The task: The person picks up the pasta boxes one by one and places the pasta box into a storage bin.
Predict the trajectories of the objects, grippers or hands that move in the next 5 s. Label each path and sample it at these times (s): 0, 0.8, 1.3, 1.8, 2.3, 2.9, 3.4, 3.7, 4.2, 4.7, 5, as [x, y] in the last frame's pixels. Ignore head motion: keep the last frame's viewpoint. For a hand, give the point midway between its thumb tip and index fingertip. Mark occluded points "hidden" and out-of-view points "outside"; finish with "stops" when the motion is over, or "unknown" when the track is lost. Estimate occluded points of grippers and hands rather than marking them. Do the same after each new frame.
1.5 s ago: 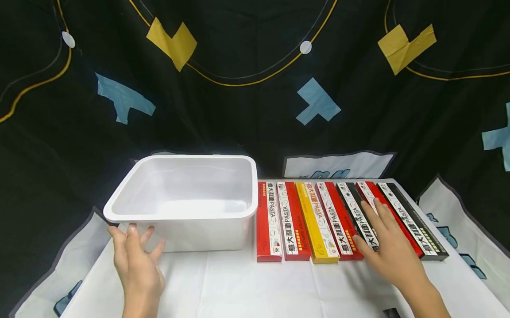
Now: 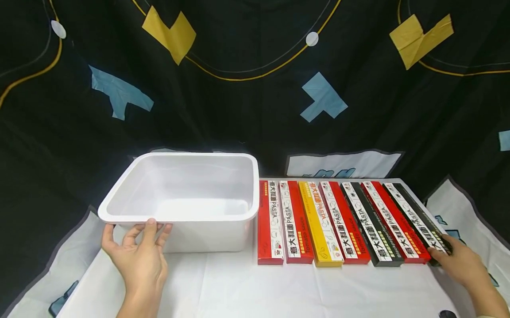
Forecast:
black pasta box: [418, 216] [429, 221] [434, 212] [401, 184] [338, 169] [273, 166] [230, 173] [214, 179] [206, 190] [196, 191] [195, 192]
right hand: [427, 240] [446, 243] [456, 225] [428, 200] [377, 178] [313, 166] [265, 165] [243, 168] [224, 174] [218, 177] [217, 178]

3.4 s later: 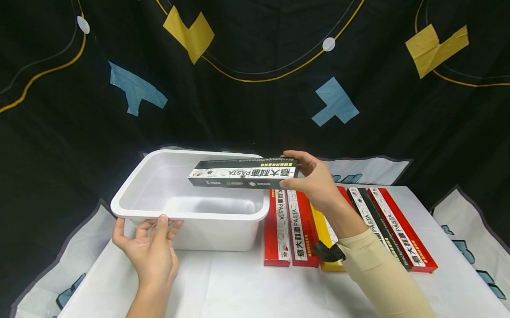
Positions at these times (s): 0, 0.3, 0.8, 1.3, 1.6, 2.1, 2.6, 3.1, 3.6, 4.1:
black pasta box: [244, 173] [227, 178] [218, 188] [207, 189] [206, 190] [210, 198] [210, 205] stops
right hand: [277, 166] [254, 169] [235, 173] [229, 176] [227, 177] [232, 176] [236, 171] [268, 177] [312, 185] [358, 193]

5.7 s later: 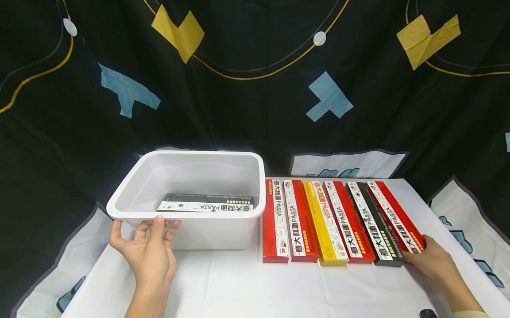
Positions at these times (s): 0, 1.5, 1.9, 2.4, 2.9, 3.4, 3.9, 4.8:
red pasta box: [396, 216] [408, 197] [392, 184] [352, 175] [296, 172] [251, 180] [223, 194] [204, 202]
right hand: [403, 243] [427, 213] [410, 200] [377, 188] [325, 182] [283, 183] [253, 188] [214, 197]

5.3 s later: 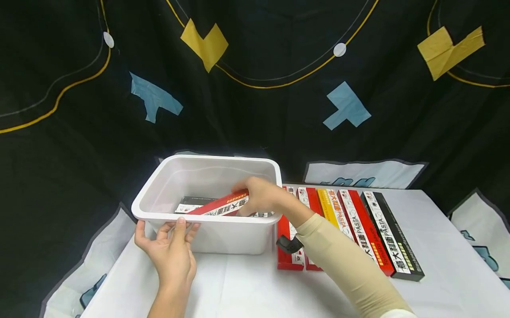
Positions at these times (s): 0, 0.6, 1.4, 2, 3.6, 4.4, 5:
black pasta box: [391, 233] [391, 233] [391, 233] [391, 233] [388, 226] [401, 234] [411, 232]
right hand: [229, 201] [230, 193] [291, 191] [357, 205] [390, 252] [411, 246] [426, 245]

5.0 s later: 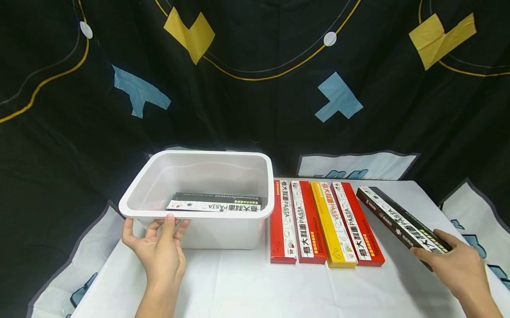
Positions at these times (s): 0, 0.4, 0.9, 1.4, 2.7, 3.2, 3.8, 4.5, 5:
black pasta box: [402, 223] [396, 212] [367, 191] [302, 175] [211, 189] [209, 193] [212, 200] stops
right hand: [417, 237] [414, 226] [387, 204] [327, 184] [229, 180] [232, 178] [270, 167] [340, 188] [358, 219]

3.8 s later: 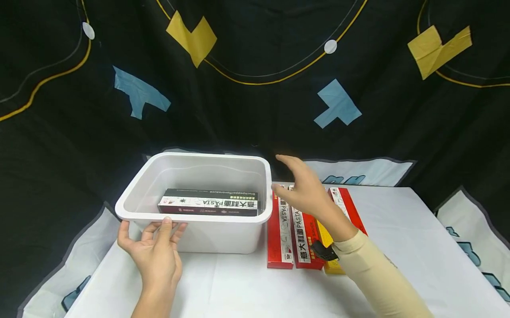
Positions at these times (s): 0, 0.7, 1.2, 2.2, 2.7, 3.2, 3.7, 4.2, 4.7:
red pasta box: [347, 209] [347, 209] [347, 209] [355, 226] [366, 220] [379, 206] [359, 185] [291, 185] [231, 200]
right hand: [268, 171] [338, 193] [355, 224] [355, 255] [371, 239] [389, 224] [374, 204] [318, 197] [263, 198]

